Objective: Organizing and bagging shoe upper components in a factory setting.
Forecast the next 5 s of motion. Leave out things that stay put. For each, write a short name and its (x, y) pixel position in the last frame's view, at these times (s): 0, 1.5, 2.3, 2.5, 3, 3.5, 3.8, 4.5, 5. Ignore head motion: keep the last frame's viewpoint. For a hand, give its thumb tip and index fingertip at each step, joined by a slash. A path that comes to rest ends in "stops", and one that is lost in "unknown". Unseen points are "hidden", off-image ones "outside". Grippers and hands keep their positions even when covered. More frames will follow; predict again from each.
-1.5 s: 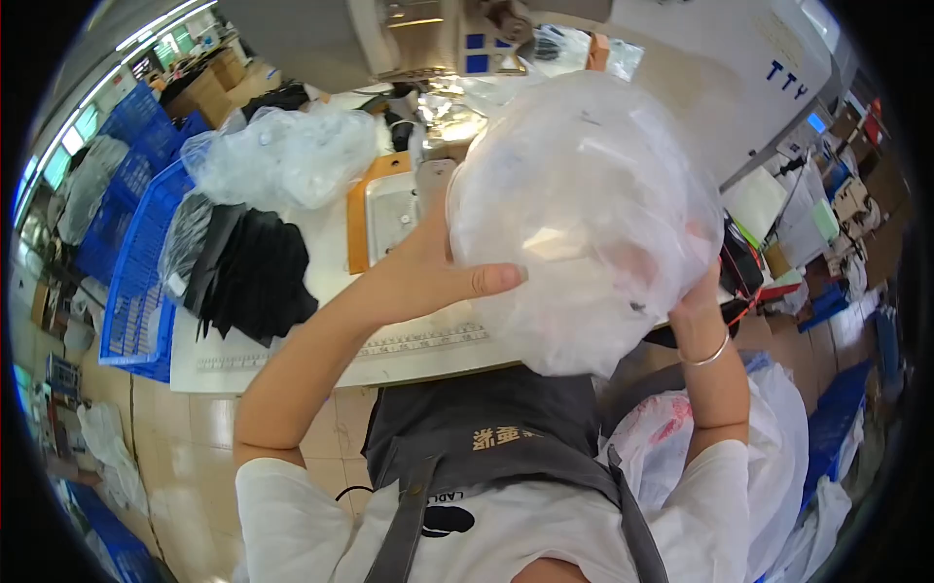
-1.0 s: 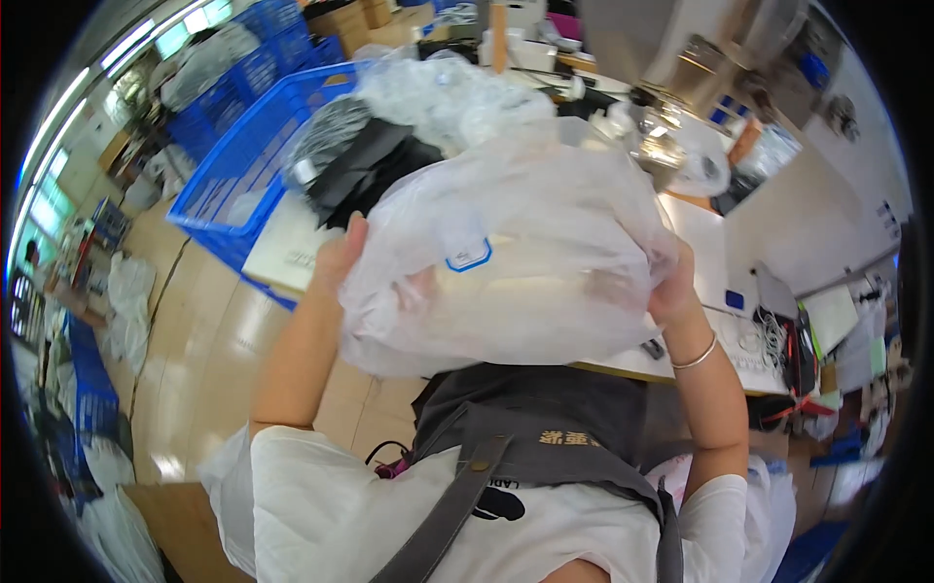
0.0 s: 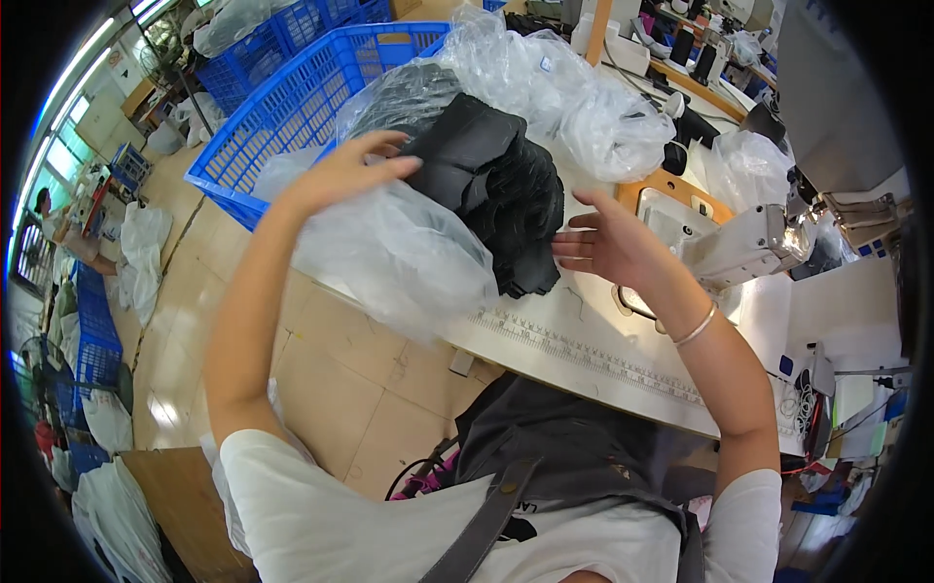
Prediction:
translucent plastic bag with red-edged sticker: (397, 259) (397, 259) (501, 286) (507, 319) (539, 257) (602, 135) (620, 146) (622, 99) (608, 134)
stack of black shoe upper pieces: (493, 189) (558, 175) (664, 269) (674, 301) (676, 319) (624, 325) (649, 345) (662, 285) (674, 265)
left hand: (414, 164)/(400, 147) (551, 229)/(515, 170) (437, 325)/(459, 291) (454, 355)/(464, 319) (494, 206)/(499, 182) (595, 181)/(590, 159) (636, 285)/(666, 268) (525, 142)/(516, 120) (475, 293)/(517, 260)
right hand: (574, 194)/(563, 226) (585, 224)/(576, 190) (729, 303)/(692, 273) (733, 349)/(696, 318) (745, 376)/(706, 345) (653, 333)/(614, 337) (656, 329)/(623, 331) (692, 299)/(656, 317) (694, 268)/(658, 272)

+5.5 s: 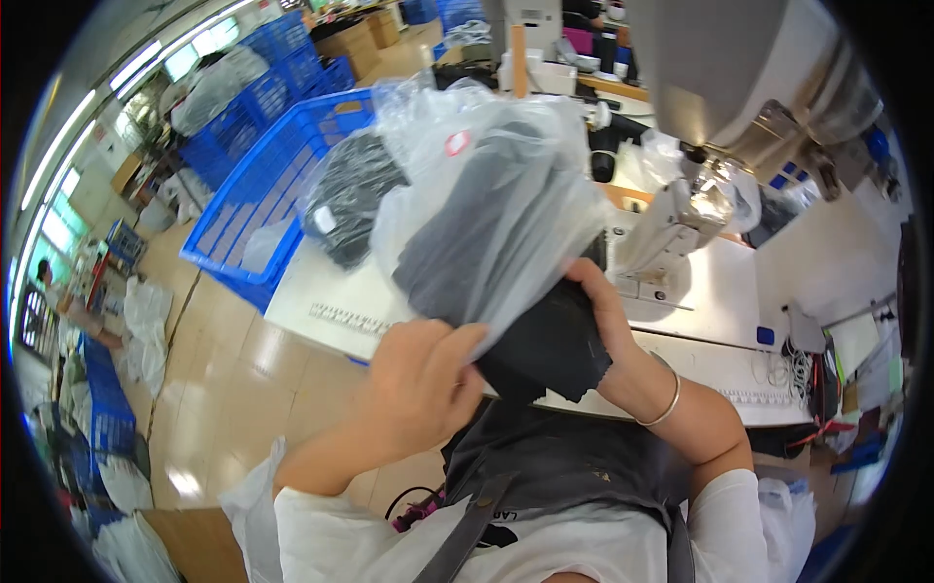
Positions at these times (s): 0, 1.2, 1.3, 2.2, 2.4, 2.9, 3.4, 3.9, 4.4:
translucent plastic bag with red-edged sticker: (489, 211) (508, 304) (506, 302) (533, 285) (533, 285) (519, 281) (502, 249) (497, 257) hidden
stack of black shoe upper pieces: (504, 262) (479, 263) (478, 262) (464, 265) (464, 265) (464, 265) (471, 278) (467, 283) hidden
clear bag of black pieces with white sticker: (347, 197) (347, 197) (347, 197) (347, 197) (347, 197) (326, 187) (310, 277) (318, 328) (285, 288)
left hand: (451, 357)/(476, 326) (483, 434)/(503, 379) (463, 428)/(472, 364) (520, 167)/(505, 135) (489, 152)/(464, 77) (271, 71)/(288, 67) (282, 91)/(295, 93) (395, 222)/(344, 93) (454, 271)/(475, 228)
right hand: (564, 264)/(526, 264) (550, 296)/(536, 264) (563, 294)/(545, 272) (599, 407)/(580, 376) (588, 433)/(569, 385) (633, 347)/(625, 350) (353, 223)/(368, 168) (368, 213)/(405, 199) (301, 287)/(306, 219)

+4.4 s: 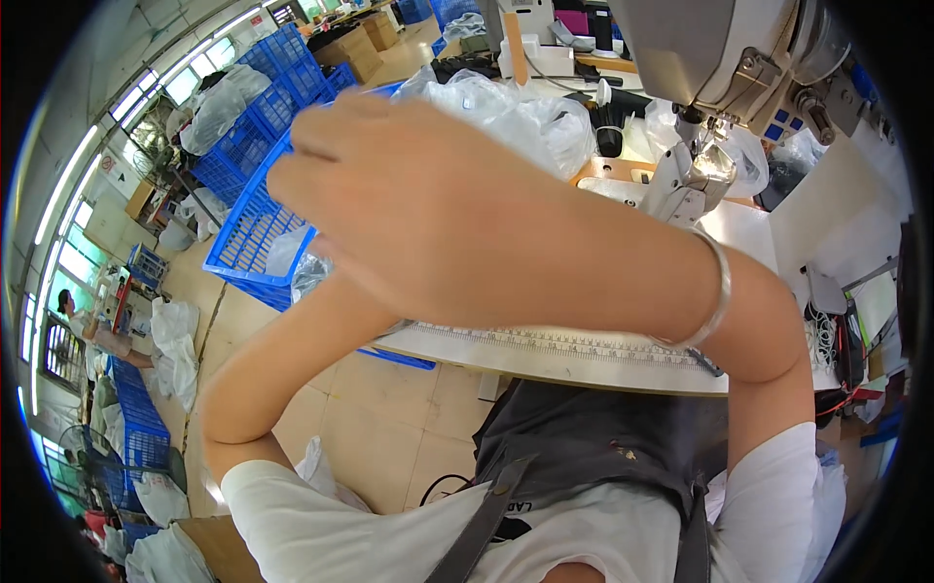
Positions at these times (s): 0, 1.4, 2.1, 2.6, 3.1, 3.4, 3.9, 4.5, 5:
translucent plastic bag with red-edged sticker: hidden (504, 220) (519, 214) (507, 205) (491, 224) (495, 206) (524, 208) (497, 223) (491, 229)
clear bag of black pieces with white sticker: (311, 274) (358, 317) (355, 278) (346, 277) (353, 264) (356, 274) (359, 271) (364, 250) (354, 254)
left hand: (471, 249)/(488, 207) (481, 251)/(474, 230) (491, 267)/(501, 259) (470, 260)/(489, 249) (472, 375)/(475, 333) (447, 350)/(463, 313) (439, 303)/(435, 299) (417, 322)/(446, 288) (406, 317)/(424, 278)
right hand: (326, 266)/(327, 205) (498, 445)/(447, 451) (552, 245)/(549, 227) (526, 310)/(481, 299) (530, 338)/(504, 333) (471, 324)/(457, 322) (448, 256)/(450, 229) (481, 311)/(457, 297) (477, 321)/(478, 303)

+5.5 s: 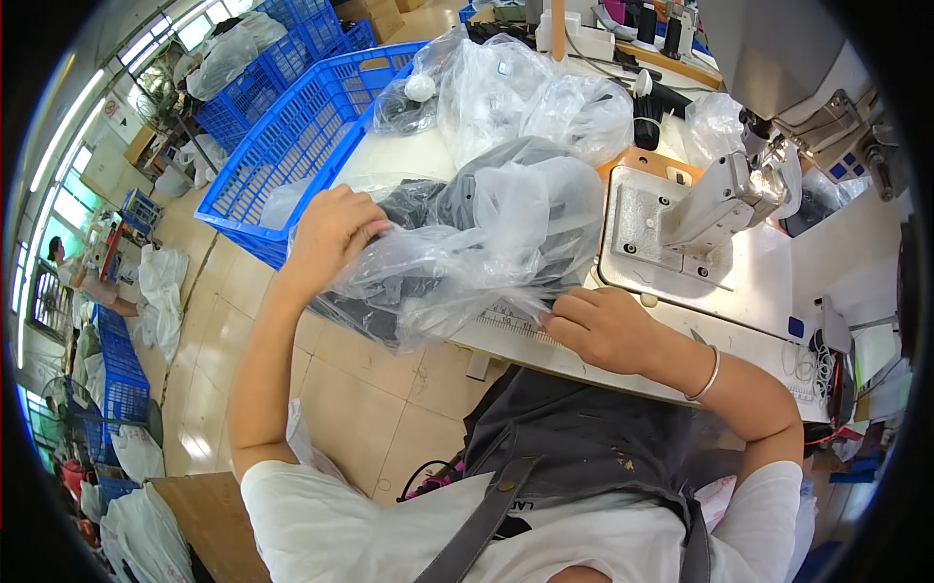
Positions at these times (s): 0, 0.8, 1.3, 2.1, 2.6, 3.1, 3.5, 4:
translucent plastic bag with red-edged sticker: (525, 211) (529, 200) (527, 189) (534, 195) (529, 205) (528, 215) (515, 225) (128, 303)
stack of black shoe upper pieces: (518, 211) (518, 211) (518, 211) (518, 211) (518, 211) (518, 211) (498, 229) (129, 291)
clear bag of black pieces with white sticker: (382, 270) (372, 242) (361, 255) (367, 255) (376, 256) (368, 254) (355, 262) (261, 241)
left hand: (383, 226)/(375, 224) (418, 256)/(448, 273) (462, 302)/(451, 311) (449, 299)/(435, 278) (451, 328)/(477, 308) (448, 325)/(445, 307) (461, 312)/(477, 266) (126, 228)/(121, 211)
right hand: (561, 341)/(557, 331) (539, 292)/(538, 277) (447, 281)/(432, 278) (442, 262)/(435, 250) (490, 309)/(469, 295) (549, 302)/(538, 291) (606, 353)/(584, 325) (616, 330)/(604, 307)

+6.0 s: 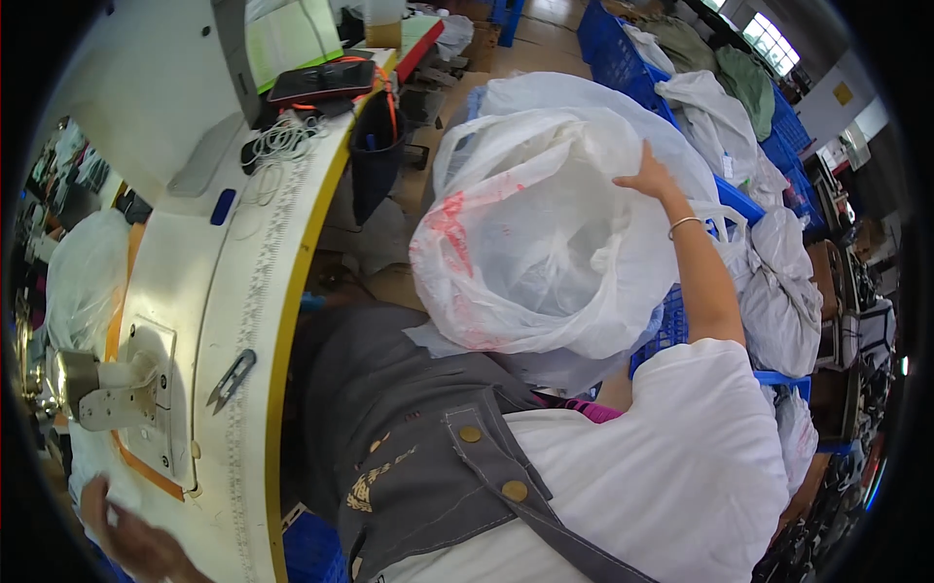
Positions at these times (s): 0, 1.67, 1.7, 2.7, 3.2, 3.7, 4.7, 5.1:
white plastic bag with bold red print: (540, 240) (752, 286) (752, 296) (739, 326) stops
large white plastic bag with handles: (613, 109) (613, 109) (613, 109) (569, 186) (577, 192) (578, 183) (522, 241) (530, 246)
right hand: (617, 185)/(642, 144) (758, 305)/(777, 290) (755, 321)/(771, 310) (506, 345)/(493, 311) (554, 251)/(571, 224) (620, 201)/(650, 184) (531, 321)/(530, 279) (636, 364)/(621, 349)

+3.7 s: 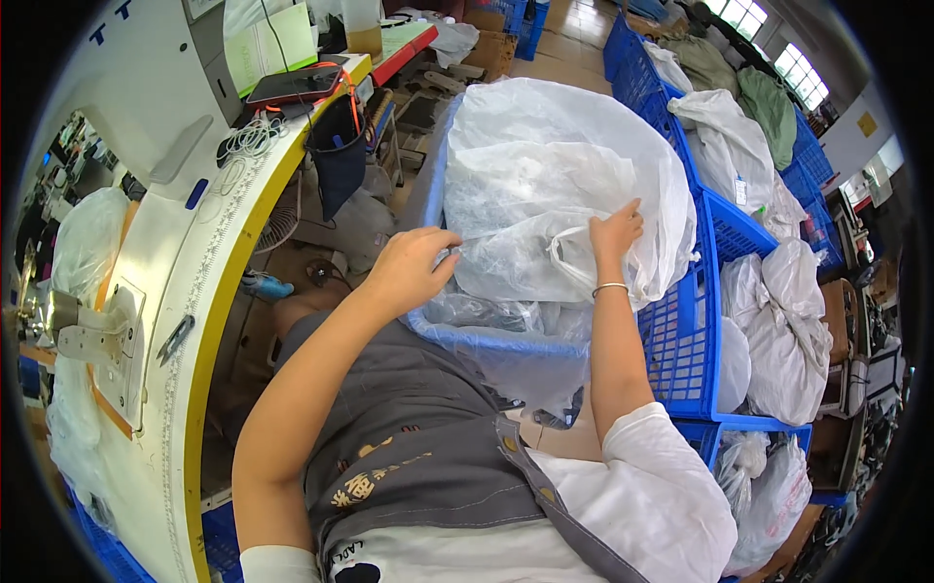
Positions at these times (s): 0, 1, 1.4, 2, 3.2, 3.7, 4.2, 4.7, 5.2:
large white plastic bag with handles: (562, 197) (493, 253) (503, 259) (507, 255) (509, 250) (513, 261) (501, 244) (510, 264) (495, 275)
left hand: (454, 258)/(455, 244) (339, 285)/(342, 268) (346, 300)/(347, 305) (367, 297)/(348, 283) (411, 249)/(418, 206) (486, 173)/(489, 117) (444, 106)/(452, 115) (484, 152)/(477, 126) (473, 148)/(472, 140)
right hand: (600, 216)/(635, 199) (475, 333)/(481, 290) (602, 394)/(585, 377) (653, 336)/(626, 342) (593, 296)/(596, 244) (601, 150)/(591, 153) (550, 160)/(535, 127) (570, 110)/(564, 109) (547, 154)/(542, 147)

